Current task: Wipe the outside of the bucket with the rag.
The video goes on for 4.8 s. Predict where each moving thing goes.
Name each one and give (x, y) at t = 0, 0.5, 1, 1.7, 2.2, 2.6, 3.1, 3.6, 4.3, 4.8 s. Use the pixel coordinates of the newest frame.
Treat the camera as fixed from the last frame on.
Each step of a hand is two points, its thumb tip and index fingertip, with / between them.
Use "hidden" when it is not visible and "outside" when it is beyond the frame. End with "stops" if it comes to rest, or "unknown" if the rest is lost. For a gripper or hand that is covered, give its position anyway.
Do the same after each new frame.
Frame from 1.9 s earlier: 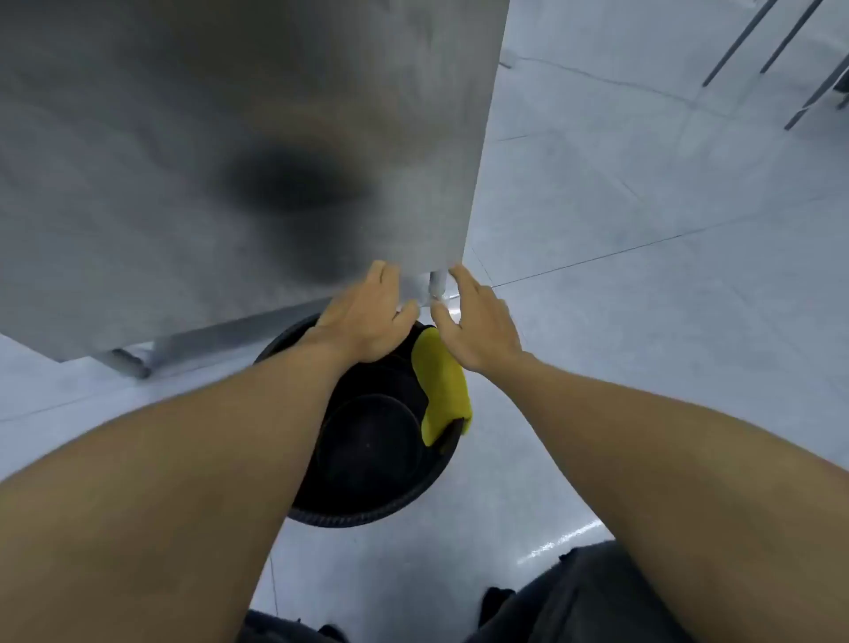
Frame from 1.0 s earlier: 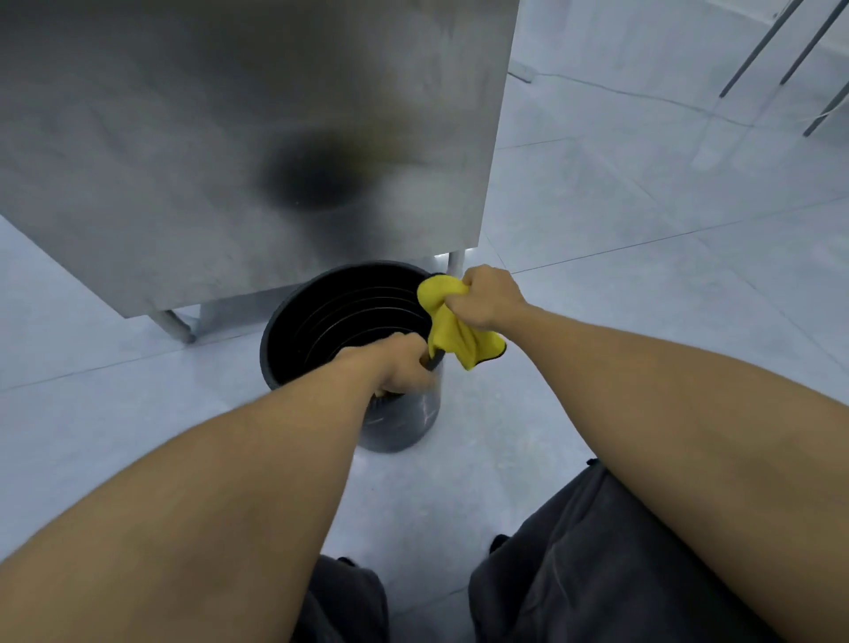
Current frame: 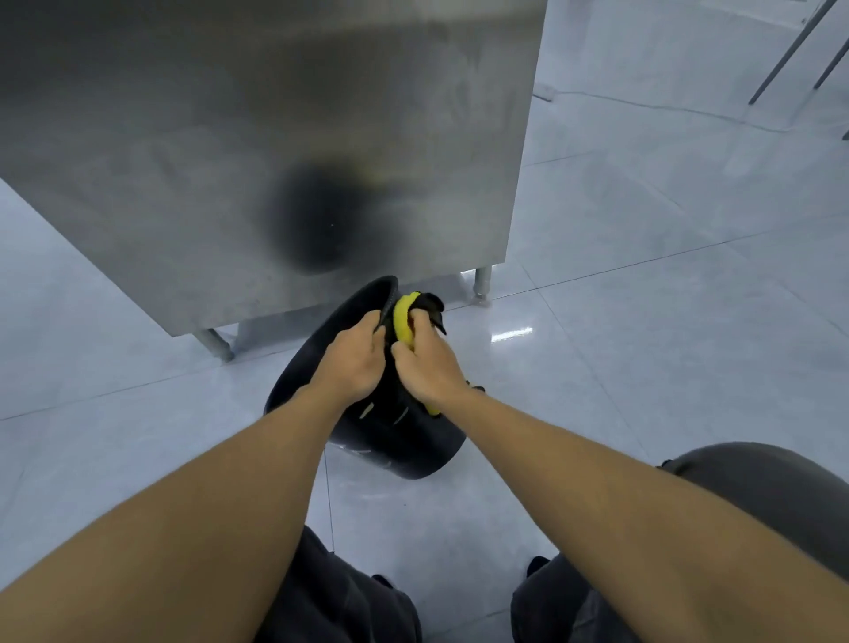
black plastic bucket: (378, 387) (373, 387) (372, 387) (370, 381) (370, 378) (374, 377) (371, 372) (373, 364) (372, 372) (384, 382)
yellow rag with black trim: (417, 338) (405, 347) (398, 358) (426, 384) (426, 379) (385, 353) (412, 378) (415, 377) (416, 376) (405, 360)
left hand: (380, 325)/(382, 341) (373, 320)/(378, 333) (369, 320)/(363, 333) (361, 328)/(351, 293) (340, 335)/(335, 310) (342, 336)/(334, 296) (349, 331)/(337, 286) (347, 329)/(330, 288) (336, 332)/(326, 302) (350, 326)/(352, 294)
right hand: (397, 347)/(401, 334) (402, 351)/(388, 330) (376, 349)/(383, 327) (417, 359)/(412, 350) (423, 348)/(418, 349) (367, 345)/(361, 337) (403, 351)/(400, 350) (405, 354)/(401, 357) (403, 351)/(402, 352) (389, 341)/(397, 334)

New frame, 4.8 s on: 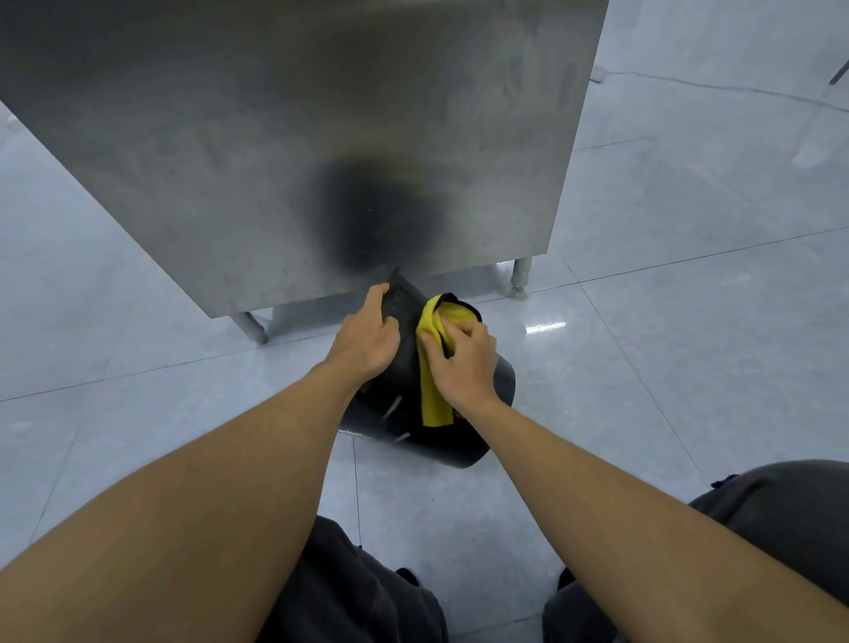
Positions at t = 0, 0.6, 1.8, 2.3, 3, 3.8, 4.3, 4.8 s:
black plastic bucket: (418, 375) (408, 378) (412, 368) (417, 373) (430, 364) (428, 360) stops
yellow rag with black trim: (442, 354) (452, 376) (459, 372) (423, 356) (442, 355) (430, 353) (444, 355) (454, 364)
left hand: (386, 316)/(389, 282) (371, 324)/(363, 282) (374, 329)/(370, 300) (380, 324)/(381, 287) (397, 320)/(392, 271) (386, 325)/(385, 276) (384, 321)/(371, 278) (385, 328)/(375, 278)
right hand: (425, 332)/(433, 326) (439, 344)/(448, 333) (447, 344)/(453, 328) (400, 344)/(390, 317) (413, 336)/(413, 308) (416, 336)/(414, 305) (422, 367)/(412, 340) (442, 340)/(442, 312)

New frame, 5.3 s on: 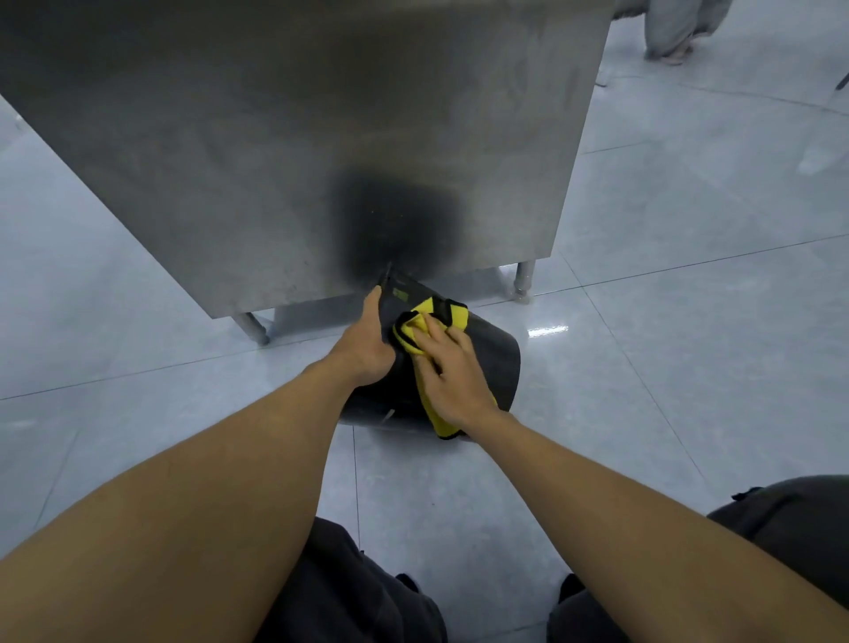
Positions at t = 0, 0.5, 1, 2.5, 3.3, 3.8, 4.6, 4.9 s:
black plastic bucket: (424, 359) (425, 369) (429, 385) (440, 374) (440, 379) (436, 379) (441, 368) (441, 366)
yellow rag with black trim: (436, 358) (462, 371) (495, 381) (465, 367) (451, 373) (485, 376) (479, 379) (466, 374)
left hand: (394, 344)/(380, 286) (391, 344)/(373, 283) (396, 340)/(387, 310) (419, 341)/(388, 296) (411, 329)/(385, 285) (405, 332)/(386, 312) (422, 326)/(403, 271) (422, 325)/(406, 286)
right hand: (422, 353)/(411, 323) (447, 344)/(447, 319) (489, 345)/(503, 328) (445, 348)/(446, 315) (427, 353)/(424, 320) (471, 340)/(482, 320) (477, 342)/(484, 331) (452, 341)/(462, 316)

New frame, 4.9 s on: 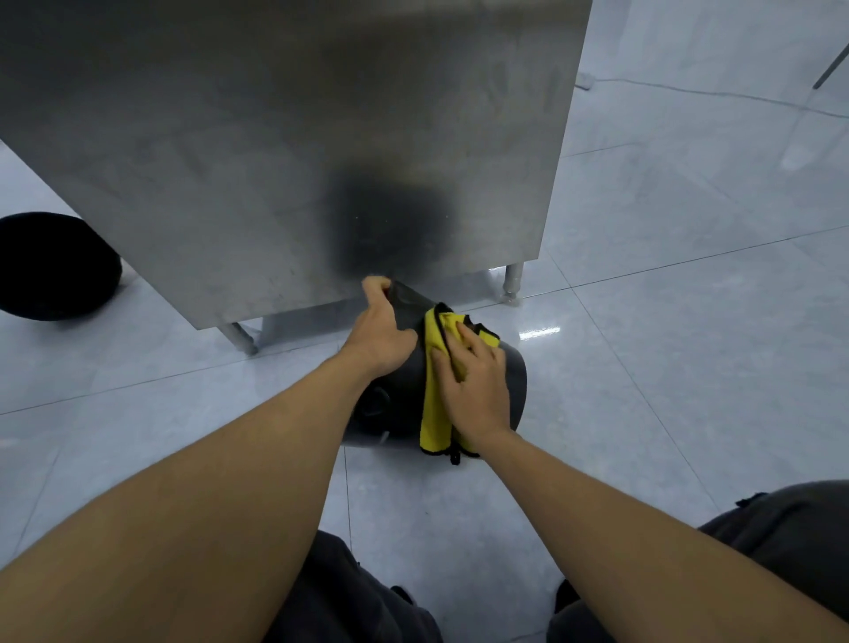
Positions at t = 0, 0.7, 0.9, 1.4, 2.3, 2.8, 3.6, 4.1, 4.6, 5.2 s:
yellow rag with black trim: (454, 379) (443, 370) (428, 384) (486, 384) (474, 365) (481, 382) (471, 381) (443, 369) (442, 361) (460, 358)
left hand: (408, 332)/(391, 291) (390, 332)/(382, 299) (385, 329)/(377, 309) (393, 345)/(384, 283) (399, 342)/(383, 284) (382, 347)/(373, 305) (391, 340)/(376, 283) (389, 346)/(377, 293) (401, 353)/(383, 288) (399, 333)/(389, 290)
right hand: (439, 347)/(449, 321) (409, 355)/(408, 324) (412, 394)/(409, 360) (495, 346)/(501, 336) (459, 330)/(464, 311) (471, 346)/(480, 326) (460, 349)/(473, 328) (425, 361)/(433, 332) (424, 358)/(424, 328) (432, 361)/(434, 322)

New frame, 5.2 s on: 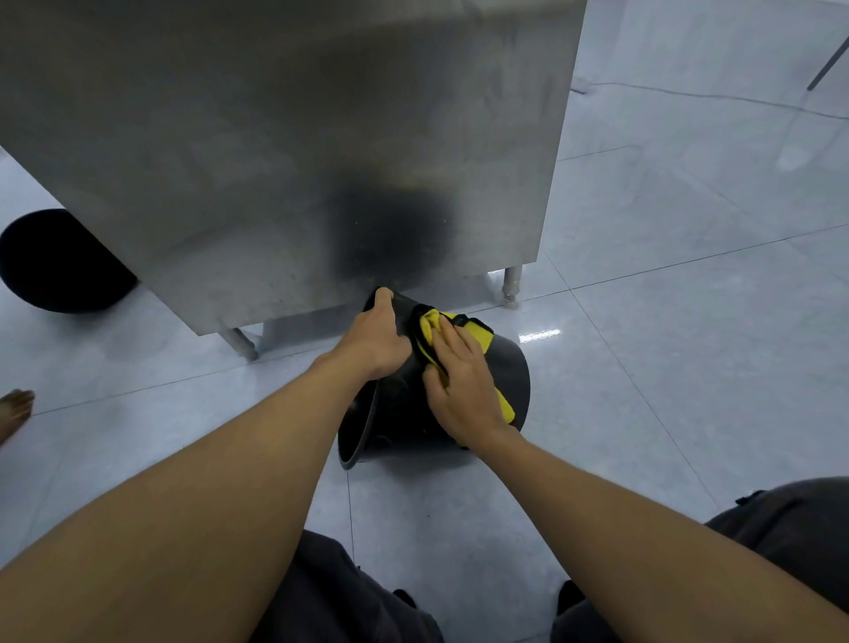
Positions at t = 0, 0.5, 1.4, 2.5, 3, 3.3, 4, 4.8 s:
yellow rag with black trim: (460, 361) (472, 378) (475, 381) (450, 368) (442, 363) (479, 372) (501, 382) (472, 374)
left hand: (399, 336)/(389, 294) (403, 365)/(381, 293) (410, 359)/(379, 308) (418, 336)/(389, 301) (414, 337)/(390, 278) (419, 353)/(396, 295) (405, 328)/(378, 282) (391, 350)/(363, 292)
right hand: (432, 364)/(434, 325) (457, 357)/(466, 327) (468, 356)/(480, 328) (441, 352)/(448, 317) (428, 353)/(432, 316) (475, 350)/(483, 325) (500, 355)/(509, 337) (463, 355)/(470, 326)

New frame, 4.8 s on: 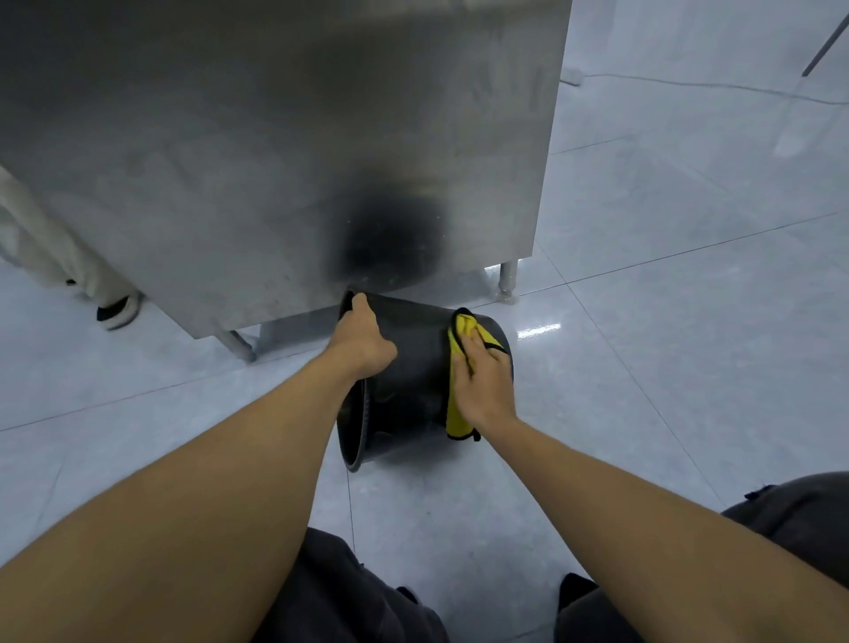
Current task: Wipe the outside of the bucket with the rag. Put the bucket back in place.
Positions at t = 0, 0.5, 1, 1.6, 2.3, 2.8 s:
black plastic bucket: (415, 375) (423, 368) (410, 356) (425, 347) (432, 348) (433, 348)
yellow rag with black trim: (468, 371) (469, 374) (505, 362) (499, 322) (512, 357) (507, 362)
left hand: (386, 348)/(356, 292) (407, 342)/(372, 282) (428, 344)/(431, 322) (454, 389)/(467, 377) (470, 420)/(450, 402) (475, 418)/(450, 406)
right hand: (459, 352)/(465, 323) (469, 352)/(475, 321) (534, 345)/(516, 331) (513, 322)/(497, 296) (485, 366)/(491, 352) (489, 366)/(498, 348)

